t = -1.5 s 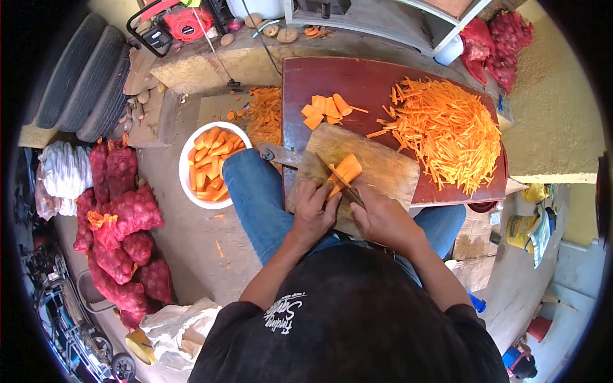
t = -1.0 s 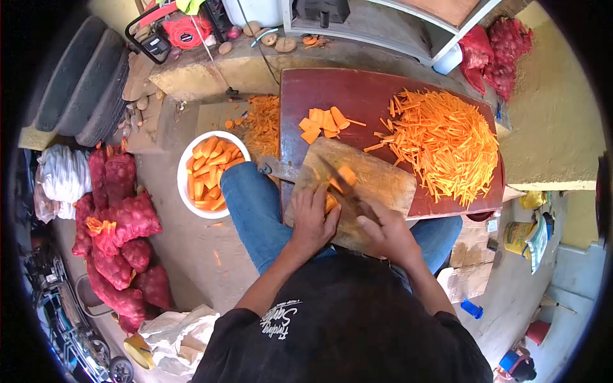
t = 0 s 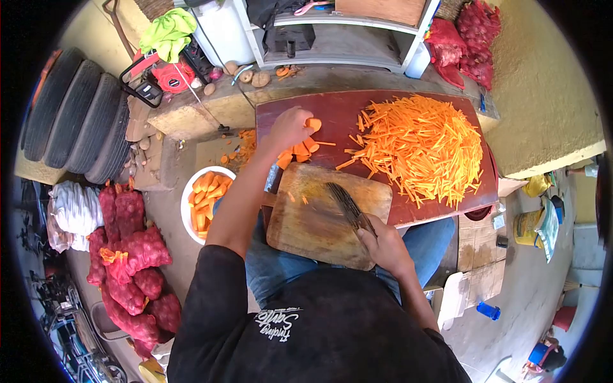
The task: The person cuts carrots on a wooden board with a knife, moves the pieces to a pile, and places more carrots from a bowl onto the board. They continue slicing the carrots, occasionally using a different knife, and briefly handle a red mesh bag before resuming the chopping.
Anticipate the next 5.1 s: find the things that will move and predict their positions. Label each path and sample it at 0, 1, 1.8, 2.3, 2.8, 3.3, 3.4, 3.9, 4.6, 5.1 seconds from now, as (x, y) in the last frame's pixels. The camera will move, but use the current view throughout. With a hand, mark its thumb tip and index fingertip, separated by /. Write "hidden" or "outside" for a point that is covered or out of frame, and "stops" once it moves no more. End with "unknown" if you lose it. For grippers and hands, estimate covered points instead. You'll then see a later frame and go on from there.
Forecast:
patterned cleaver with brown handle: (351, 209) (354, 209) (352, 210) (350, 211) (354, 219) (371, 212) (374, 213) (333, 225) (337, 213) (333, 207)
large peeled carrot, thick end: hidden hidden hidden hidden (206, 204) (325, 199) (336, 200) (338, 199) (340, 197) (340, 194)
left hand: (311, 128)/(310, 117) (306, 125)/(296, 110) (229, 230)/(222, 226) (227, 230)/(224, 228) (201, 227)/(201, 226) (299, 233)/(296, 218) (310, 235)/(308, 220) (322, 229)/(317, 217) (328, 225)/(328, 208) (326, 228)/(327, 209)
right hand: (361, 233)/(363, 220) (369, 220)/(373, 207) (366, 230)/(367, 203) (365, 232)/(366, 208) (371, 235)/(369, 219) (382, 232)/(382, 219) (384, 235)/(388, 219) (348, 259)/(348, 231) (350, 248)/(352, 226) (343, 235)/(346, 217)

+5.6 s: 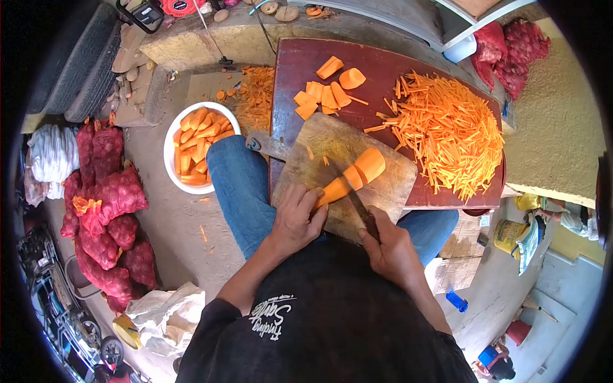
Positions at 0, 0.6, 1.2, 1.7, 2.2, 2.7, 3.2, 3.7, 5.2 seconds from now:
patterned cleaver with brown handle: (351, 194) (346, 197) (348, 193) (341, 196) (340, 195) (343, 192) (343, 191) (344, 193) (325, 203)
left hand: (322, 207)/(320, 191) (325, 206)/(321, 196) (327, 207)/(321, 192) (322, 207)/(319, 196) (323, 207)/(319, 196) (323, 207)/(320, 196) (323, 207)/(319, 197) (324, 207)/(320, 197) (317, 210)/(314, 206)
right hand: (362, 233)/(368, 206) (355, 236)/(363, 211) (359, 236)/(364, 210) (353, 237)/(358, 211) (351, 238)/(358, 213) (356, 232)/(361, 208) (357, 230)/(361, 207) (357, 230)/(362, 208) (342, 241)/(349, 224)

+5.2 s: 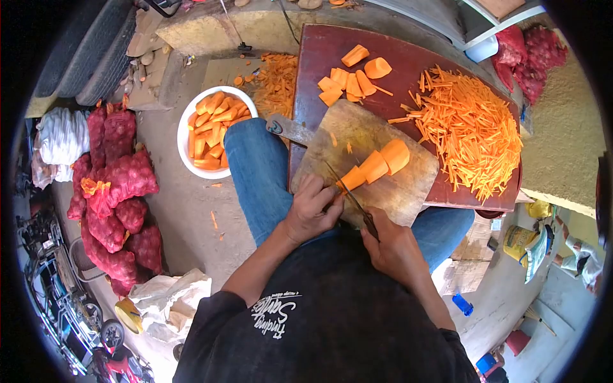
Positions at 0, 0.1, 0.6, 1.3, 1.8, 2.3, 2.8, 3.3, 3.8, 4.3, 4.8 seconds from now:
patterned cleaver with brown handle: (348, 191) (345, 189) (404, 169) (443, 171) stops
large peeled carrot, thick end: (396, 155) (396, 155) (396, 155) (396, 155) (396, 155) (396, 155) (396, 155) (392, 149) (390, 108) (383, 105) (384, 104)
round carrot chunk: (374, 167) (374, 167) (374, 167) (374, 167) (374, 167) (374, 167) (374, 167) (374, 167) (374, 167) (374, 167) (376, 151)
left hand: (338, 198)/(336, 195) (339, 198)/(336, 194) (352, 198)/(349, 174) (369, 193)/(358, 160) (373, 197)/(359, 161) (369, 198)/(355, 160) (367, 193)/(357, 162) (369, 186)/(363, 157) (369, 180)/(362, 155) (368, 181)/(363, 155) (361, 185)/(356, 163)
right hand: (363, 232)/(371, 215) (359, 229)/(367, 215) (405, 209)/(414, 181) (438, 297)/(457, 273) (446, 364)/(480, 333) outside/(483, 375) (411, 192)/(409, 172) (403, 171)/(390, 144) (388, 127)/(394, 97) (387, 135)/(388, 104) (382, 166)/(378, 137)

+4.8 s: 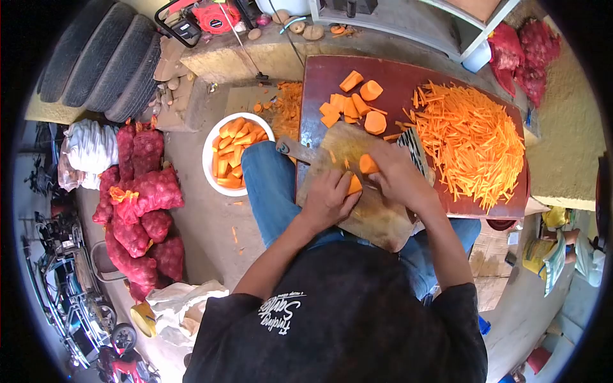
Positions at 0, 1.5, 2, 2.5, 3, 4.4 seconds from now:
round carrot chunk: (368, 164) (381, 102) stops
small carrot chunk: (353, 185) (345, 189) (394, 112) (398, 122) stops
small carrot tip: hidden (336, 198) (342, 196) (352, 189) (370, 175) (393, 131)
left hand: (357, 196)/(351, 176) (344, 205)/(340, 179) (342, 204)/(343, 183) (353, 197)/(357, 169) (364, 195)/(366, 164) (250, 157)/(245, 151)
right hand: (374, 177)/(368, 152) (359, 196)/(348, 179) (392, 119)/(397, 104) (373, 194)/(374, 173) (375, 175)/(369, 166) (344, 181)/(343, 178)

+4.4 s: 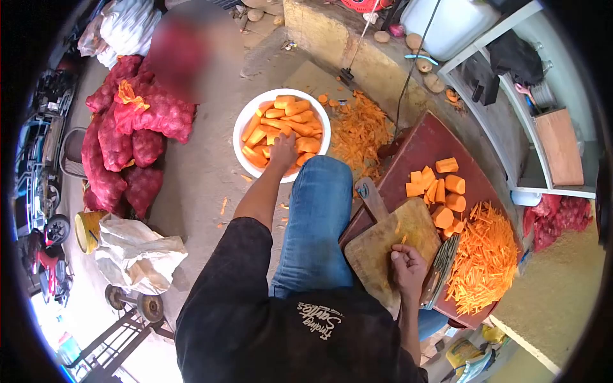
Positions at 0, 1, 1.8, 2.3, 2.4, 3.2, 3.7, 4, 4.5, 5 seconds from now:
short peeled carrot: hidden (396, 235) (410, 267) (408, 270) (412, 269) (397, 258) stops
left hand: (295, 148)/(292, 138) (385, 242)/(396, 223) (402, 277)/(415, 255) (379, 260)/(399, 249) (400, 284)/(420, 278) (245, 292)/(240, 291) (228, 314)/(223, 315) (229, 313)/(224, 315) (231, 313)/(225, 314) (256, 270)/(250, 268)
right hand: (393, 253)/(393, 248) (421, 298)/(427, 292) (422, 303)/(438, 292) (387, 303)/(398, 284) (385, 306)/(392, 282) (383, 335)/(383, 336) (392, 316)/(392, 317) (392, 312)/(392, 313) (390, 312)/(391, 313) (370, 371)/(371, 369)

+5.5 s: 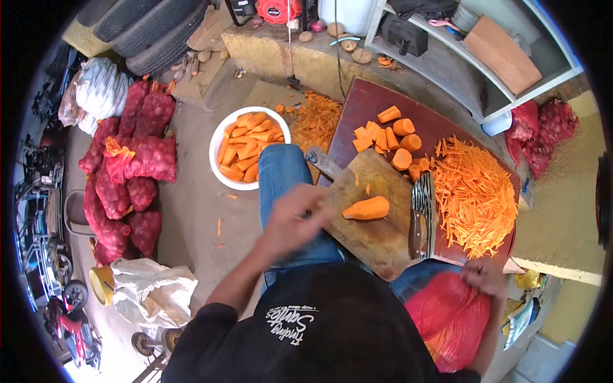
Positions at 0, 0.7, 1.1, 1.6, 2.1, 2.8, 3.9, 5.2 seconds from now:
red mesh bag: (448, 318) (395, 234) (237, 134) (341, 88) (465, 76) (448, 91) stops
left hand: (333, 214)/(327, 194) (383, 228)/(369, 181) (217, 142)/(191, 130) (323, 83)/(299, 64) (452, 68)/(435, 51) (302, 143)/(298, 133) (312, 149)/(303, 134) (363, 208)/(367, 192)
right hand: (463, 277)/(465, 280) (457, 181)/(419, 155) (384, 256)/(379, 246) (379, 260)/(374, 250) (395, 266)/(390, 258) (441, 232)/(449, 217) (485, 120)/(495, 113) (407, 247)/(425, 221)

